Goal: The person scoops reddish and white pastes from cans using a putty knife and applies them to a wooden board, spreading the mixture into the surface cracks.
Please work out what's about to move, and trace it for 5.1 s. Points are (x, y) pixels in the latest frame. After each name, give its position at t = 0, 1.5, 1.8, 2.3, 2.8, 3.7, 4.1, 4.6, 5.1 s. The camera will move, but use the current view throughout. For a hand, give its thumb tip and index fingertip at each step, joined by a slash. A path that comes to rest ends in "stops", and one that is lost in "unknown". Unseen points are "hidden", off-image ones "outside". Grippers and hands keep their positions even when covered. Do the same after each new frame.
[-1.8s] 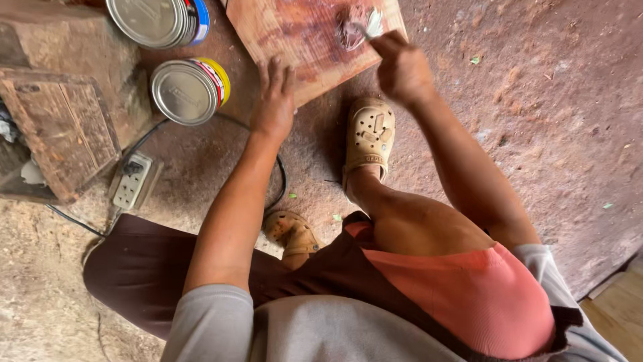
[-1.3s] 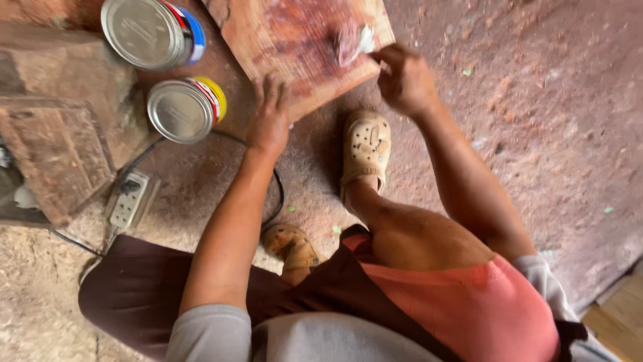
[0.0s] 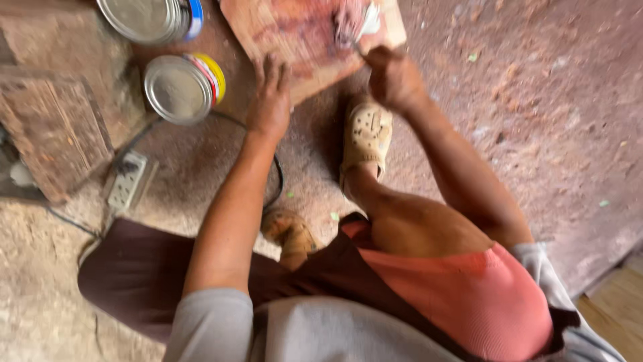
putty knife with dark handle: (360, 51) (393, 38) (371, 55) (365, 55) (361, 52) (374, 29) (359, 55) (370, 31) (368, 55)
left hand: (291, 115)/(289, 78) (283, 110)/(285, 73) (278, 105)/(284, 71) (282, 108)/(286, 76) (287, 110)/(284, 72) (286, 113)/(285, 79) (290, 118)/(287, 80) (286, 115)/(288, 84) (287, 111)/(284, 72)
right hand: (387, 67)/(368, 63) (412, 52)/(393, 42) (392, 66)/(379, 52) (385, 74)/(368, 59) (394, 58)/(360, 33) (392, 63)/(372, 56) (388, 75)/(362, 43) (386, 49)/(370, 43) (396, 56)/(369, 46)

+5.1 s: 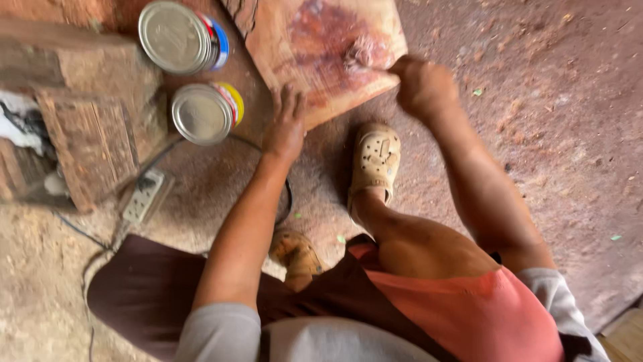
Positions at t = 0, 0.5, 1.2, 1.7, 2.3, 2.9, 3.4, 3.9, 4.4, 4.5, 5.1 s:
putty knife with dark handle: (382, 70) (377, 77) (381, 69) (369, 67) (384, 71) (384, 62) (407, 45) (367, 78) (402, 42) (379, 67) (377, 86)
right hand: (410, 72)/(384, 62) (401, 71)/(388, 66) (394, 70)/(379, 61) (403, 81)/(376, 59) (397, 77)/(388, 67) (406, 83)/(405, 80) (408, 63)/(400, 60) (403, 88)/(380, 76) (414, 57)/(402, 53) (406, 67)/(386, 56) (391, 80)/(380, 71)

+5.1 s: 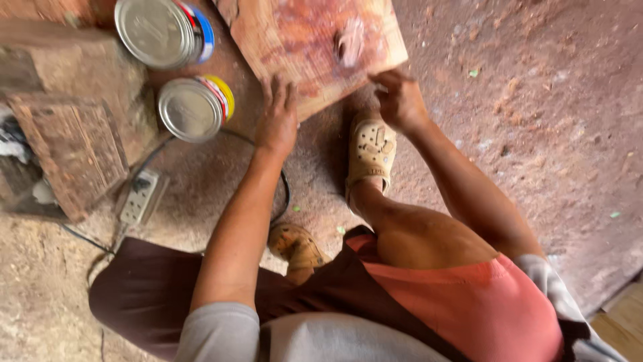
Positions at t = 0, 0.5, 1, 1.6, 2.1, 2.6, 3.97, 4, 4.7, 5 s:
putty knife with dark handle: (369, 76) (381, 28) (394, 38) (399, 47) (400, 61) (366, 68) (371, 37) (362, 55) (371, 80) (361, 68)
right hand: (383, 70)/(371, 61) (401, 52)/(379, 42) (400, 45)/(388, 40) (416, 65)/(402, 59) (411, 80)/(401, 73) (386, 72)/(376, 73) (393, 56)/(381, 54) (395, 54)/(381, 51) (384, 65)/(375, 70) (393, 63)/(380, 59)

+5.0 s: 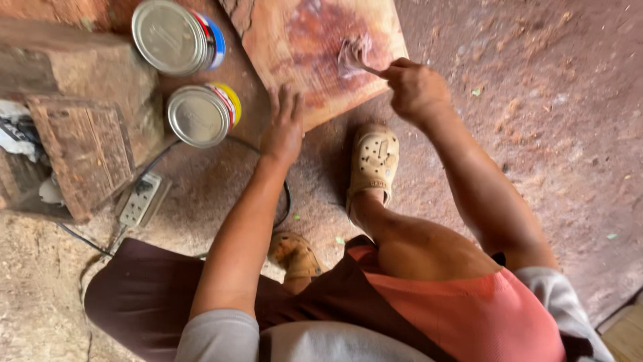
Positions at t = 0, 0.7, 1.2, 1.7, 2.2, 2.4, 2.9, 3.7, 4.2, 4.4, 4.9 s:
putty knife with dark handle: (370, 70) (379, 71) (367, 69) (396, 28) (395, 53) (383, 56) (383, 70) (365, 62) (395, 46) (385, 55) (381, 43)
right hand: (403, 68)/(389, 63) (399, 73)/(383, 67) (398, 71)/(380, 63) (413, 52)/(398, 57) (405, 54)/(396, 59) (406, 64)/(399, 59) (405, 57)/(391, 56) (400, 64)/(383, 58) (410, 46)/(400, 50) (402, 57)/(396, 56) (398, 47)/(386, 46)

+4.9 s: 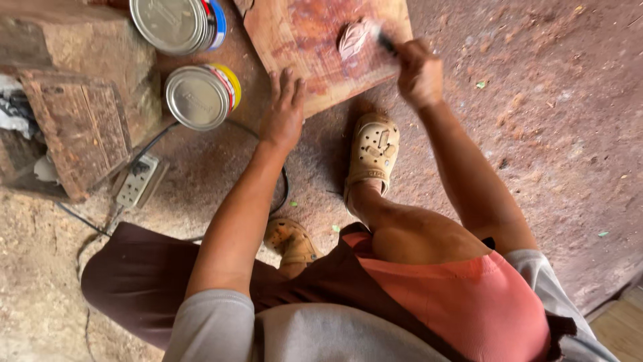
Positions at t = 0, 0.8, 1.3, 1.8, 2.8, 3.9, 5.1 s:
putty knife with dark handle: (386, 42) (384, 25) (384, 52) (391, 61) (385, 47) (367, 81) (378, 59)
right hand: (402, 46)/(390, 45) (404, 44)/(394, 50) (400, 52)/(389, 50) (394, 72)/(384, 66) (398, 64)/(385, 59) (392, 69)/(384, 71) (406, 60)/(390, 58)

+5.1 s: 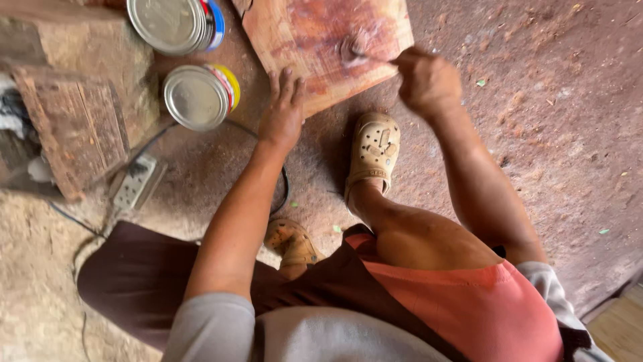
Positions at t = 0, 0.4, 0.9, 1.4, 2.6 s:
putty knife with dark handle: (380, 60) (391, 47) (372, 68) (385, 53) (387, 47)
right hand: (407, 61)/(392, 59) (400, 68)/(390, 78) (401, 62)/(394, 68) (396, 56)/(388, 56) (401, 68)/(395, 74)

